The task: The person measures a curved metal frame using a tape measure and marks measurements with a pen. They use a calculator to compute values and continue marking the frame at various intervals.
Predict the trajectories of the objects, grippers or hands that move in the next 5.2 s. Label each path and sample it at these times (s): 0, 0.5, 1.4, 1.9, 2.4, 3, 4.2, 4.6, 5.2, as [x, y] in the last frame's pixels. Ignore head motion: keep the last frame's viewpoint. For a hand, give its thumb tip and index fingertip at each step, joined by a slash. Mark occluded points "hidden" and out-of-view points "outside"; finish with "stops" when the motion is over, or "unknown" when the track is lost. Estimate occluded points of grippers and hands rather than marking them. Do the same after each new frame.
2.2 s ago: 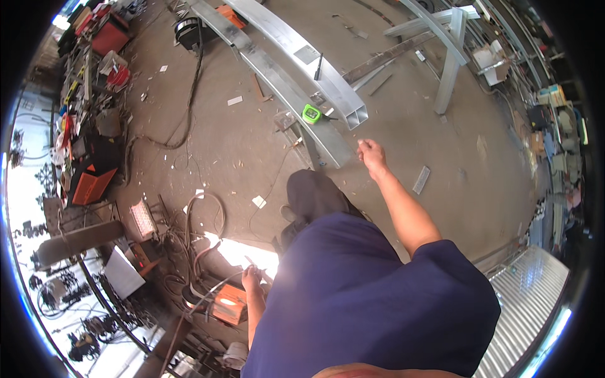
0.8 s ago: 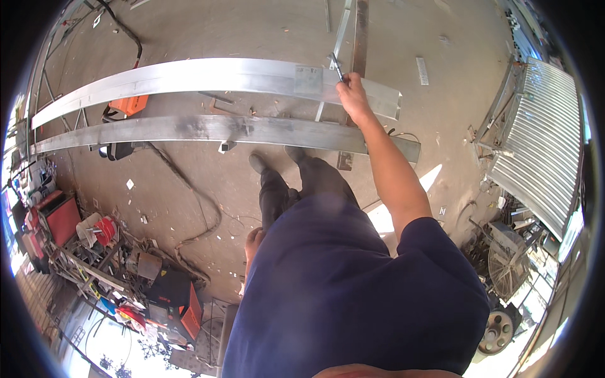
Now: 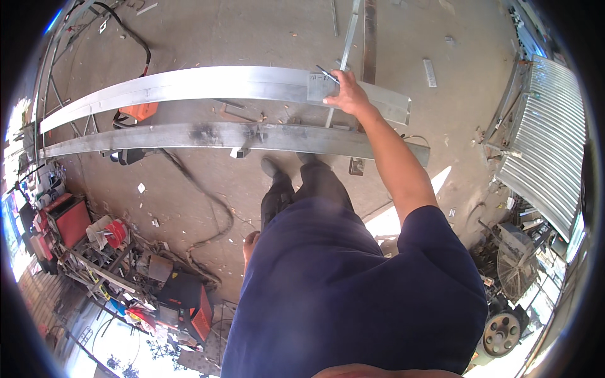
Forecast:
black pen: [328, 75] [333, 98] [321, 126] [335, 139] [334, 138] [338, 143] [334, 136] [320, 127] [316, 132]
small square metal plate: [320, 88] [317, 117] [307, 142] [307, 142] [307, 142] [307, 142] [307, 142] [306, 141] [314, 140]
left hand: [257, 234]/[259, 232] [257, 230]/[258, 228] [260, 229]/[262, 227] [262, 228]/[263, 226] [263, 227]/[264, 225] [267, 222]/[266, 221] [271, 224]/[270, 221] [273, 227]/[272, 224] [276, 227]/[276, 225]
right hand: [327, 101]/[334, 75] [328, 116]/[329, 111] [319, 137]/[326, 126] [337, 148]/[339, 139] [336, 148]/[340, 137] [368, 149]/[378, 131] [338, 147]/[343, 139] [321, 147]/[325, 125] [318, 153]/[320, 122]

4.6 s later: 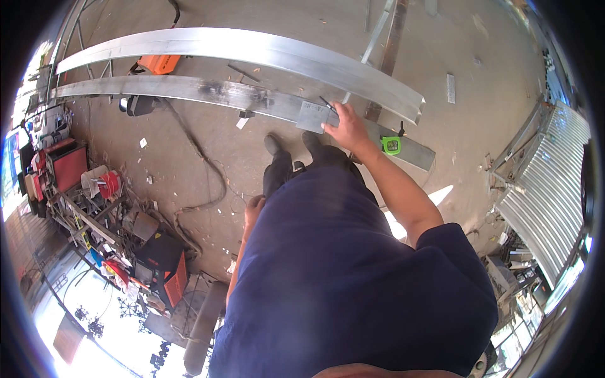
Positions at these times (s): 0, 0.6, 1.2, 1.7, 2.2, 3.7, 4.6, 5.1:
black pen: [329, 106] [324, 110] [272, 74] [133, 87] [92, 89] [87, 107] [120, 183] [164, 163]
small square metal plate: [312, 117] [320, 118] [263, 76] [133, 92] [93, 92] [87, 103] [115, 183] hidden
left hand: [262, 200]/[262, 197] [265, 201]/[266, 199] [226, 209]/[230, 206] [208, 207]/[214, 205] [159, 190]/[163, 190] [97, 175]/[101, 175] [114, 181]/[120, 180] [160, 171]/[163, 175]
right hand: [326, 126]/[334, 105] [322, 131]/[330, 102] [264, 94]/[282, 71] [135, 102]/[139, 83] [92, 100]/[99, 90] [86, 113]/[92, 110] [114, 190]/[120, 182] [152, 184]/[160, 176]

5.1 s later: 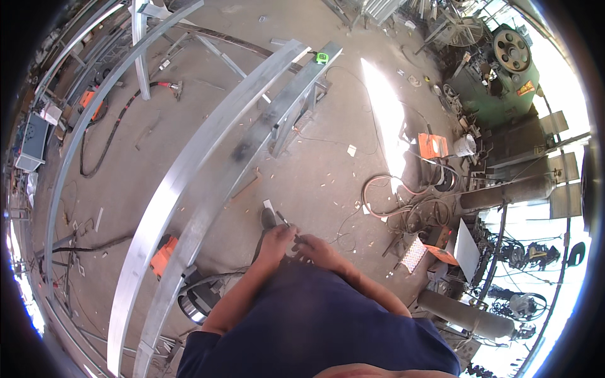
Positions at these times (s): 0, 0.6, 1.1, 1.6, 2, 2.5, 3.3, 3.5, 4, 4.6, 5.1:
black pen: [285, 222] [241, 107] [274, 92] [266, 107] [269, 123] [277, 200] outside outside outside outside outside
green tape measure: [321, 59] [321, 59] [321, 59] [321, 59] [316, 66] [294, 182] [243, 352] [227, 371] outside [143, 374] [121, 363]
left hand: [292, 231]/[296, 234] [238, 104]/[246, 105] [265, 89]/[270, 91] [272, 106]/[278, 105] [281, 117]/[283, 119] [297, 190]/[288, 196] outside outside outside outside outside
right hand: [301, 247]/[297, 241] [281, 119]/[272, 122] [291, 88]/[283, 96] [306, 85]/[299, 78] [317, 74]/[308, 67] [304, 188]/[284, 186] [247, 332]/[252, 327] [231, 359]/[235, 353] outside [142, 372]/[145, 367] [119, 360]/[121, 355]

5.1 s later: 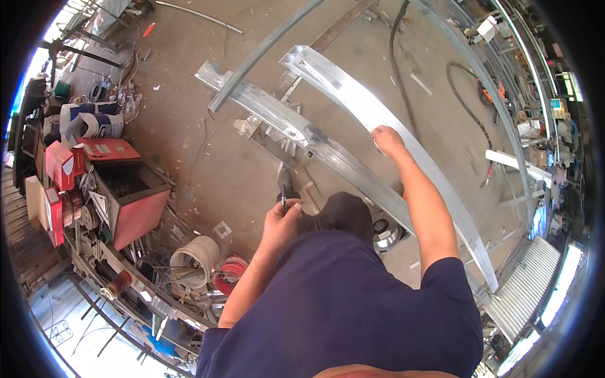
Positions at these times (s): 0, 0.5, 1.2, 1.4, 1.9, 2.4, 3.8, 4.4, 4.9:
black pen: [284, 199] [282, 162] [353, 98] [353, 98] [358, 97] [391, 104] [373, 123] stops
green tape measure: [378, 143] [375, 123] [389, 124] [382, 117] [381, 132] [382, 131] [366, 124] [363, 122] [360, 121]
left hand: [297, 205]/[300, 202] [297, 165]/[299, 167] [355, 112]/[347, 102] [357, 111]/[347, 100] [358, 113]/[348, 101] [358, 112]/[347, 99] [331, 91]/[300, 72] [333, 99]/[310, 77] [336, 102]/[317, 81]
right hand: [374, 132]/[375, 136] [373, 121]/[376, 126] [377, 131]/[383, 126] [375, 125]/[379, 118] [356, 97]/[355, 105] [389, 95]/[386, 98] [369, 124]/[370, 123] stops

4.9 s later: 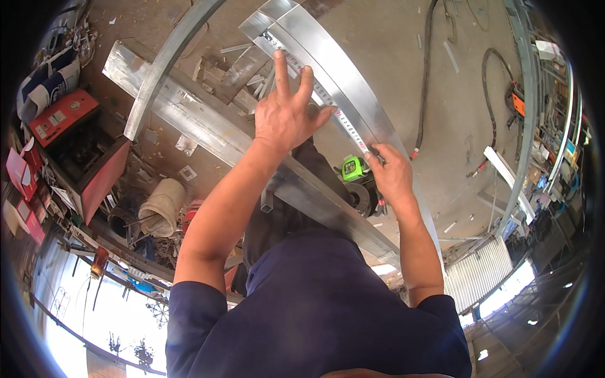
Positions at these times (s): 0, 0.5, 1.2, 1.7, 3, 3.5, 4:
black pen: [376, 155] [371, 117] [343, 74] [346, 74] [296, 32] [357, 50] [345, 72]
green tape measure: [354, 168] [273, 71] hidden hidden hidden hidden hidden
left hand: [329, 111]/[305, 69] [325, 111]/[306, 71] [322, 111]/[309, 69] [323, 109]/[312, 70] [320, 99]/[313, 79] [318, 99]/[312, 73] [315, 97]/[311, 72]
right hand: [368, 156]/[373, 148] [388, 95]/[366, 98] [318, 66]/[321, 64] [319, 66]/[322, 65] [279, 34]/[288, 8] [333, 37]/[329, 30] [317, 64]/[321, 65]

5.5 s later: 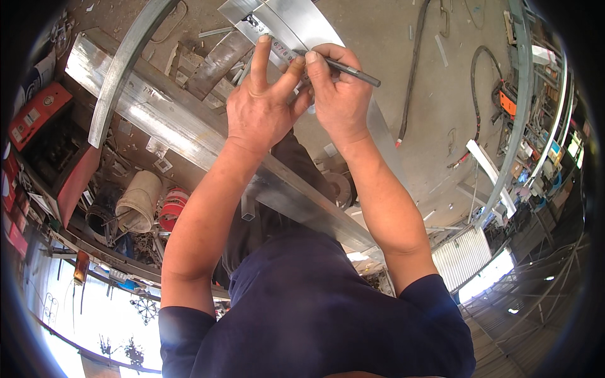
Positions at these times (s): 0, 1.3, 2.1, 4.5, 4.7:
black pen: [340, 67] [352, 80] [326, 100] [329, 253] [328, 292]
green tape measure: hidden hidden [259, 66] [328, 353] [301, 292]
left hand: [302, 93]/[302, 63] [304, 94]/[300, 65] [292, 89]/[280, 57] unknown
right hand: [308, 57]/[313, 57] [326, 62]/[328, 55] [311, 101]/[318, 86] [296, 280]/[286, 234] [321, 310]/[306, 263]

